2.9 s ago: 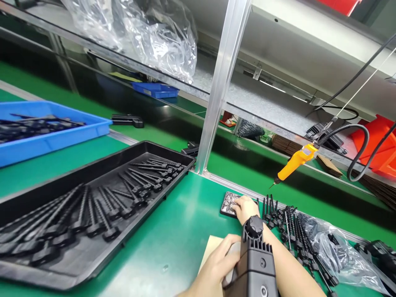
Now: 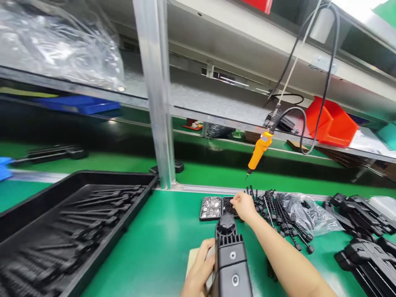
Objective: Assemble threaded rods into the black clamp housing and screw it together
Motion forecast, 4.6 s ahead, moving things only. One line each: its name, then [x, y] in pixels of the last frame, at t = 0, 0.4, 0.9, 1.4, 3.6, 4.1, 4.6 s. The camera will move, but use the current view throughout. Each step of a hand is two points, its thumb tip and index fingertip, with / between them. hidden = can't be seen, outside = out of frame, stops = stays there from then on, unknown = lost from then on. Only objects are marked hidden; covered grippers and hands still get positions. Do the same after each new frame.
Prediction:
black clamp housing with knobbed rod: [231, 262] [240, 278] [244, 280] [244, 280] [243, 276] [243, 276] [243, 280]
orange electric screwdriver: [259, 151] [259, 151] [259, 151] [259, 151] [194, 247] [204, 244] [198, 244]
left hand: [234, 294]/[230, 248] [237, 296]/[239, 260] outside/[232, 276] [233, 296]/[232, 276] [230, 293]/[235, 273] [232, 293]/[233, 280] [232, 289]/[232, 282]
right hand: [227, 191]/[229, 191] [241, 256]/[235, 271] [229, 257]/[238, 272] [207, 269]/[241, 245] unknown

